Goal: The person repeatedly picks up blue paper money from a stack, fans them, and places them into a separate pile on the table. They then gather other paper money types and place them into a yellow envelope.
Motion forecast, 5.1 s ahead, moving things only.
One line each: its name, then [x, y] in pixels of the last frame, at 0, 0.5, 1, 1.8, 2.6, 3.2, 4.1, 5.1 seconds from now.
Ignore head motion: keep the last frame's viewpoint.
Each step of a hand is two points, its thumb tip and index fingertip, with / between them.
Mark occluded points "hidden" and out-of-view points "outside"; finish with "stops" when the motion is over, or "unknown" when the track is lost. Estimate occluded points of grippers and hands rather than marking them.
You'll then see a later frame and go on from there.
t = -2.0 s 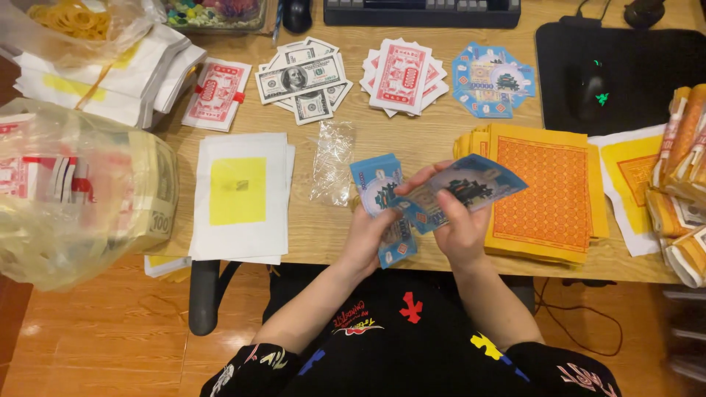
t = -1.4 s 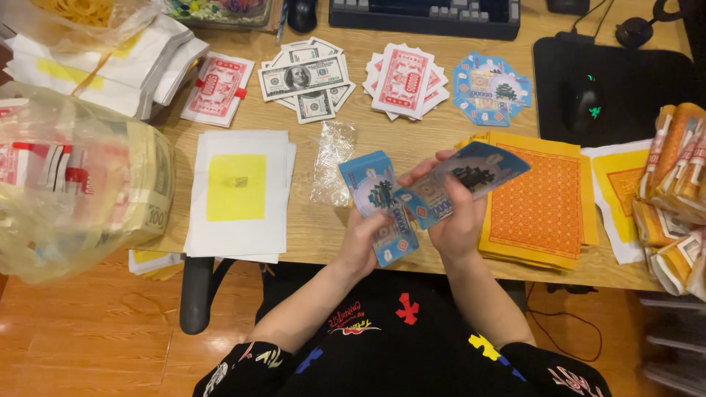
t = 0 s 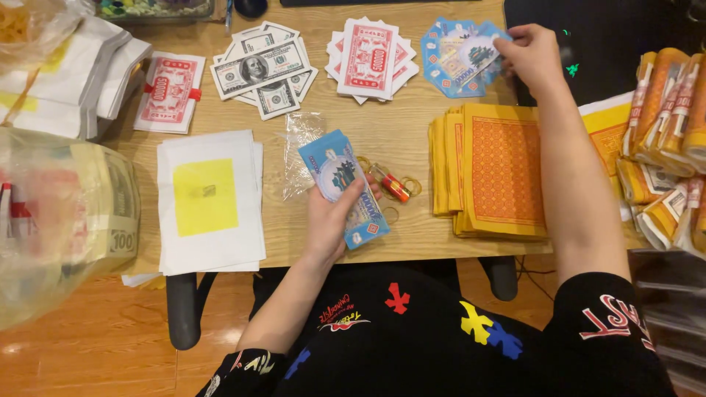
stack of blue paper money: [344, 190] [352, 199] [353, 200] [347, 202] [341, 201] [341, 204] [342, 205] [359, 207]
small bunch of blue paper money: hidden hidden [380, 191] [377, 208] [377, 206] [389, 199] [413, 204] [419, 201]
left hand: [363, 183]/[367, 177] [376, 195]/[365, 183] [378, 187]/[369, 179] [384, 196]/[368, 173] [380, 193]/[366, 176] [384, 194]/[370, 174] [368, 184]/[353, 184] [387, 194]/[379, 185]
right hand: [494, 38]/[507, 33] [417, 159]/[406, 151] [381, 189]/[384, 172] [377, 206]/[382, 173] [383, 196]/[389, 184] [393, 196]/[402, 173] [392, 200]/[400, 188] [400, 182]/[410, 169]

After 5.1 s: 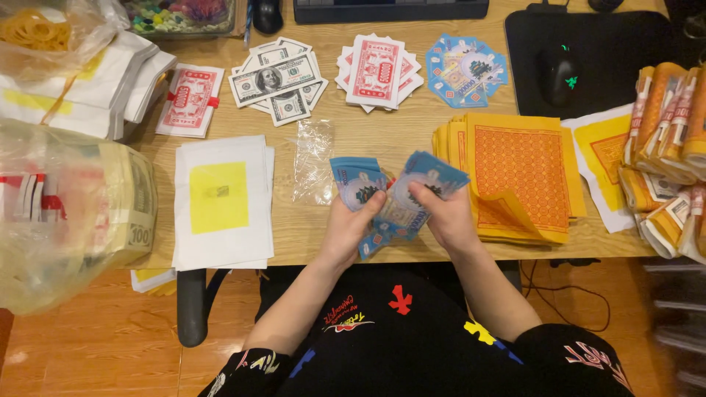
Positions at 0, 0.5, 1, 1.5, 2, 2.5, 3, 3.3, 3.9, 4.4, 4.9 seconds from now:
stack of blue paper money: [365, 205] [372, 210] [376, 213] [371, 211] [344, 200] [317, 188] [329, 187] [331, 188] [351, 197] stops
small bunch of blue paper money: [422, 196] [447, 187] [452, 180] [449, 176] [429, 167] [402, 166] [480, 58] [474, 64] [464, 72] stops
small bunch of blue paper money: hidden hidden hidden hidden hidden hidden hidden hidden [370, 205] [420, 194] [390, 219]
left hand: [392, 193]/[385, 185] [403, 206]/[395, 193] [413, 225]/[397, 216] [409, 213]/[395, 209] [380, 195]/[364, 186] [345, 177]/[331, 170] [346, 174]/[342, 166] [351, 177]/[344, 166] [364, 178]/[362, 174] [374, 191]/[372, 181] [384, 198]/[373, 181]
right hand: [405, 182]/[415, 170] [445, 171]/[435, 160] [466, 161]/[457, 139] [457, 166]/[446, 144] [454, 160]/[451, 140] [442, 161]/[440, 161] [502, 76]/[503, 83] [495, 75]/[493, 89] [365, 199]/[372, 170] [418, 187]/[422, 173] [386, 208]/[393, 201]

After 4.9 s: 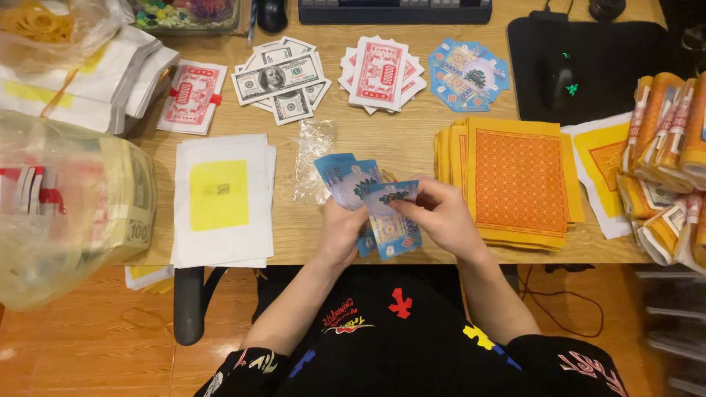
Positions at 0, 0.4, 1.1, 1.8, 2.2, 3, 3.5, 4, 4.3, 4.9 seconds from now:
stack of blue paper money: [354, 201] [351, 200] [361, 201] [356, 200] [362, 203] [372, 208] [373, 208] [365, 206] [357, 201] [361, 200]
small bunch of blue paper money: [393, 218] [386, 204] [426, 186] [406, 185] [411, 189] [454, 176] [437, 185] [421, 177] [412, 155] [475, 66]
left hand: [387, 197]/[375, 180] [394, 203]/[380, 183] [389, 193]/[379, 184] [381, 187]/[378, 180] [386, 187]/[381, 185] [392, 207]/[388, 192] [396, 211]/[388, 190] [395, 198]/[381, 180] [384, 193]/[375, 180] [378, 191]/[379, 187]
right hand: [390, 207]/[396, 200] [385, 203]/[394, 197] [429, 174]/[435, 166] [404, 175]/[403, 167] [395, 186]/[406, 170] [440, 186]/[432, 149] [418, 196]/[410, 162] [408, 178]/[393, 155] [413, 161]/[413, 141] [487, 61]/[479, 51]

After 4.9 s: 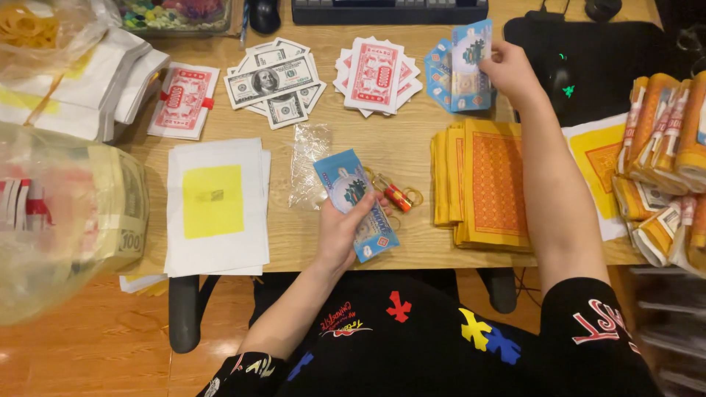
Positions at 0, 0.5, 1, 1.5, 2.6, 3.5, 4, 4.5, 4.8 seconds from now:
stack of blue paper money: [356, 205] [356, 207] [358, 205] [345, 206] [356, 210] [354, 215] [361, 214] [371, 216] [368, 217]
small bunch of blue paper money: hidden hidden [434, 169] [385, 215] [411, 202] [410, 202] [448, 193] [449, 211] [428, 206]
left hand: [374, 196]/[374, 192] [382, 195]/[371, 191] [379, 196]/[378, 185] [384, 205]/[371, 186] [387, 206]/[380, 196] [385, 201]/[381, 193] [374, 194]/[378, 201] [389, 205]/[386, 199] [378, 209]/[380, 200]
right hand: [483, 62]/[475, 52] [376, 217]/[369, 173] [437, 165]/[429, 171] [379, 205]/[384, 186] [406, 206]/[422, 172] [406, 191]/[420, 167] [440, 188]/[428, 168] [420, 220]/[423, 182] [394, 215]/[388, 192]

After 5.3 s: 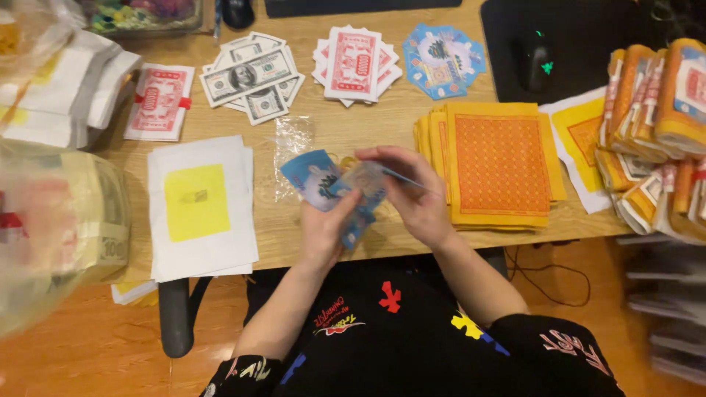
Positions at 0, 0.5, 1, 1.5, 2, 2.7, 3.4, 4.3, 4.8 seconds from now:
stack of blue paper money: [329, 198] [328, 187] [334, 186] [336, 197] [334, 193] [327, 194] [337, 194] [334, 196] [345, 201]
small bunch of blue paper money: [381, 180] [459, 47] [450, 59] stops
small bunch of blue paper money: hidden hidden hidden [354, 198] [394, 162] [363, 191] [398, 181] [391, 174] [392, 175]
left hand: [362, 189]/[347, 176] [337, 175]/[342, 170] [349, 176]/[349, 174] [364, 182]/[354, 175] [346, 174]/[349, 168] [369, 188]/[355, 173] [360, 182]/[354, 175] [363, 182]/[358, 176] [354, 176]/[357, 174]
right hand: [378, 180]/[375, 152] [484, 54]/[490, 64] [474, 57]/[483, 60] [346, 211]/[349, 160] [388, 157]/[391, 153] [361, 193]/[366, 171] [395, 172]/[405, 143] [391, 165]/[389, 155] [385, 176]/[398, 154]

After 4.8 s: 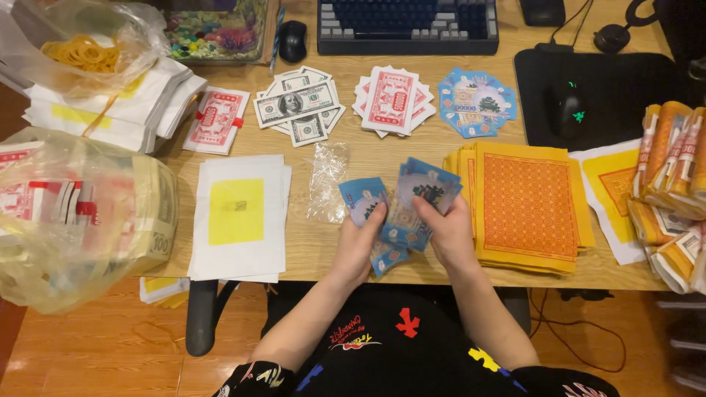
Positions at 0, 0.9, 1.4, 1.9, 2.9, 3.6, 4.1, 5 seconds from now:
small bunch of blue paper money: [419, 204] [441, 197] [422, 186] [520, 76] [482, 105] stops
small bunch of blue paper money: hidden hidden hidden hidden hidden [386, 221] [453, 200] [418, 223]
left hand: [384, 201]/[386, 200] [395, 223]/[392, 202] [391, 220]/[381, 199] [389, 209]/[390, 205] [383, 207]/[384, 204] [392, 216]/[388, 203] [394, 214]/[388, 207] [400, 217]/[393, 198]
right hand: [413, 204]/[426, 185] [427, 203]/[421, 172] [410, 184]/[398, 165] [513, 87]/[515, 93] [503, 100]/[513, 95] [389, 225]/[391, 194] [448, 196]/[446, 197] [407, 213]/[411, 206]

